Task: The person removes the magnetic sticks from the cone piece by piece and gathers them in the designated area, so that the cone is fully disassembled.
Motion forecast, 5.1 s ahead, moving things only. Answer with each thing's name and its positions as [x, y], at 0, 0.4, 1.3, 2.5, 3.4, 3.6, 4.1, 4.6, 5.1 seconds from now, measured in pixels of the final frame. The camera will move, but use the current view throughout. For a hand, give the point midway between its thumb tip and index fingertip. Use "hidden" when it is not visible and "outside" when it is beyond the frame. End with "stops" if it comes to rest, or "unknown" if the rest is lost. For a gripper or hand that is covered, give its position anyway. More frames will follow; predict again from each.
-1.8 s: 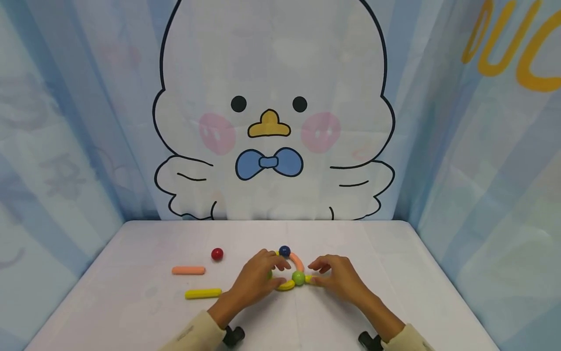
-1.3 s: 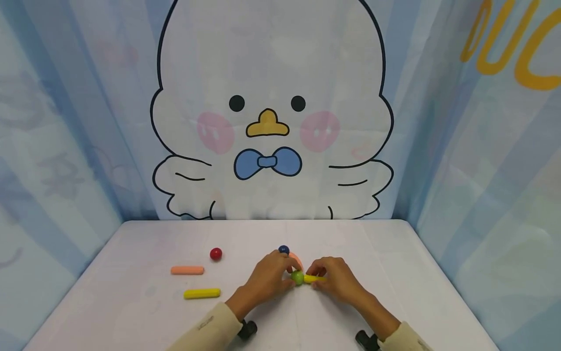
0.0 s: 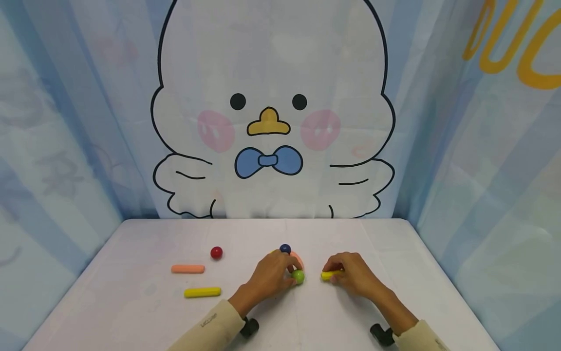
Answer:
straight yellow stick: [331, 276] [352, 274] [356, 275] [367, 274] stops
curved yellow stick: hidden hidden hidden [281, 284] [288, 285] [288, 285] [291, 286] [298, 285] [299, 286]
green ball: [299, 277] [298, 277] [298, 276] [298, 277] hidden hidden hidden [309, 267] [307, 266]
green ball: hidden hidden hidden [266, 271] [278, 278] [278, 278] [277, 275] [277, 275] [270, 270]
left hand: [300, 276] [300, 275] [300, 274] [267, 269] [281, 277] [281, 278] [279, 275] [280, 275] [273, 271]
right hand: [329, 274] [348, 273] [354, 270] [301, 276] [290, 282] [289, 283] [292, 282] [302, 267] [300, 269]

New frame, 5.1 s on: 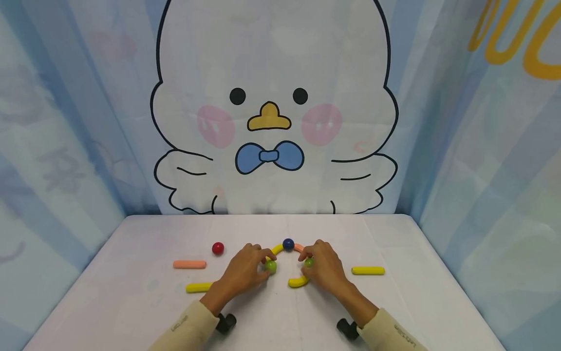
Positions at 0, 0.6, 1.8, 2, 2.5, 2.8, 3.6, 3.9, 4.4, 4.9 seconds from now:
curved yellow stick: [300, 282] [306, 284] [310, 285] [310, 285] [311, 283] [313, 280] [320, 279] [324, 278] [341, 277] [364, 278]
curved yellow stick: [276, 251] [272, 247] [275, 240] [274, 240] [272, 241] [272, 241] [272, 241] [272, 241] [272, 241] [278, 234]
green ball: [271, 266] [263, 260] [262, 249] [260, 248] [258, 246] [258, 246] [258, 246] [258, 246] [258, 246] [264, 235]
left hand: [274, 267] [269, 260] [276, 248] [288, 251] [311, 260] stops
right hand: [302, 265] [304, 266] [309, 261] [313, 262] [314, 272] [314, 273] [320, 272] [323, 273] [340, 272] [362, 273]

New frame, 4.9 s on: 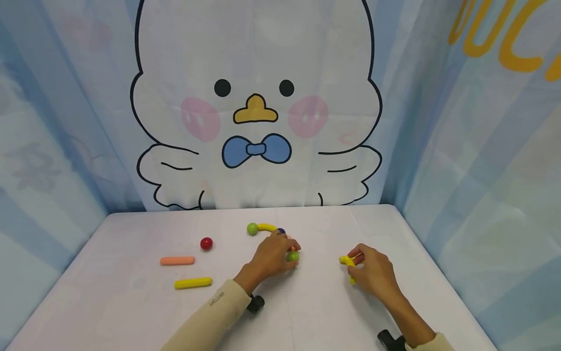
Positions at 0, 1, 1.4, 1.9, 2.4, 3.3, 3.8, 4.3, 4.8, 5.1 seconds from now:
curved yellow stick: [352, 267] [380, 279] stops
curved yellow stick: [267, 227] [276, 224] [278, 224] [281, 225] stops
green ball: [293, 256] [286, 258] [282, 261] [280, 260] [279, 260] [279, 261] [275, 261] [261, 255] [242, 248] [228, 244]
green ball: [252, 229] [262, 222] [265, 221] [269, 220] stops
left hand: [300, 256] [293, 259] [290, 260] [287, 260] [285, 261] [285, 261] [281, 261] [267, 254] [248, 248] [232, 245]
right hand: [349, 262] [376, 273] [376, 270] [350, 256] [312, 247] [290, 238] stops

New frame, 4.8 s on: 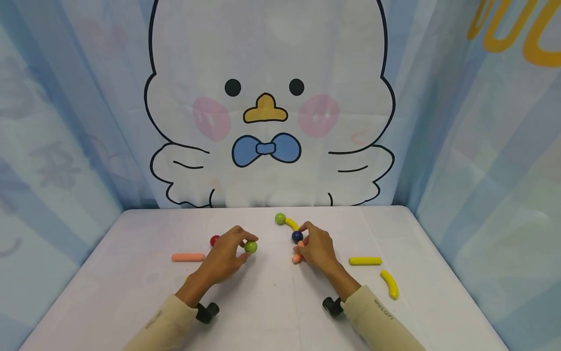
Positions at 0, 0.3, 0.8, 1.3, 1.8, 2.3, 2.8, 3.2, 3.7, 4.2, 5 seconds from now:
curved yellow stick: [293, 224] [293, 224] [293, 224] [293, 224] [293, 224] [293, 224] [293, 224] [284, 227] [280, 229] [284, 234] hidden
green ball: [251, 247] [236, 243] [207, 236] [192, 238] stops
green ball: [280, 219] [280, 219] [280, 219] [280, 219] [280, 219] [280, 219] [280, 219] [271, 225] [266, 227] [261, 226] [261, 226]
left hand: [256, 247] [241, 243] [212, 236] [198, 239] [197, 241] [203, 234] [237, 238] [264, 245] [279, 245] [288, 240] [290, 241]

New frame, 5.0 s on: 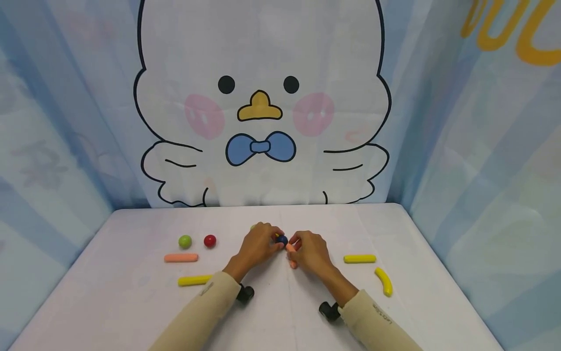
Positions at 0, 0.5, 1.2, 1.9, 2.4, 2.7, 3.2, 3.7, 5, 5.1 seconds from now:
curved yellow stick: hidden hidden hidden hidden hidden [275, 227] [288, 237] stops
curved pink stick: [293, 254] [300, 256] [328, 262] [360, 272] [364, 278] [363, 278] hidden hidden [365, 279] [365, 279]
green ball: [253, 227] [253, 227] [253, 227] [253, 227] [253, 227] [264, 223] [280, 226] [283, 227] stops
dark blue ball: [282, 241] [282, 241] [282, 242] [282, 242] [282, 243] [282, 243] [277, 249] [277, 250] [273, 251] [271, 251]
left hand: [285, 240] [285, 240] [285, 241] [285, 242] [285, 242] [285, 244] [286, 250] [284, 250] [281, 252] [279, 251]
right hand: [290, 248] [296, 248] [323, 255] [354, 264] [360, 268] [361, 269] [347, 261] [314, 248] [289, 232] [289, 232]

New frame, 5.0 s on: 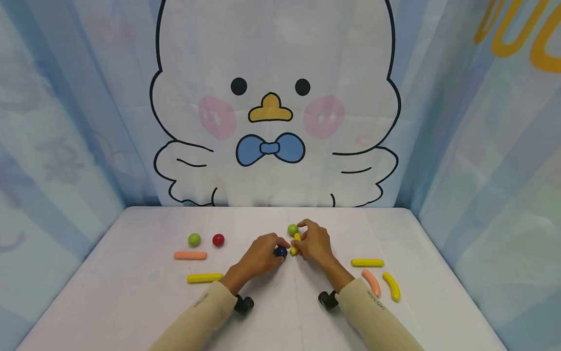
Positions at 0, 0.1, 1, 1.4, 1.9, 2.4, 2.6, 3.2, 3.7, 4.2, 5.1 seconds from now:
curved yellow stick: [296, 242] [296, 242] [297, 243] [297, 242] [296, 242] [296, 242] [296, 242] [297, 243] [295, 243] [292, 246] [288, 252]
green ball: [293, 230] [293, 230] [293, 230] [293, 230] [293, 230] [293, 230] [293, 230] [293, 230] [288, 232] [279, 239] [276, 250]
dark blue ball: [280, 252] [278, 251] [247, 242] [224, 236] [193, 231] [174, 236] [170, 239] stops
left hand: [288, 253] [286, 252] [252, 242] [230, 236] [199, 231] [180, 235] [175, 238] [174, 238] [201, 229] [246, 237] [280, 249]
right hand: [297, 233] [296, 233] [296, 234] [296, 234] [296, 234] [296, 234] [296, 234] [296, 234] [295, 233] [291, 240] [288, 252]

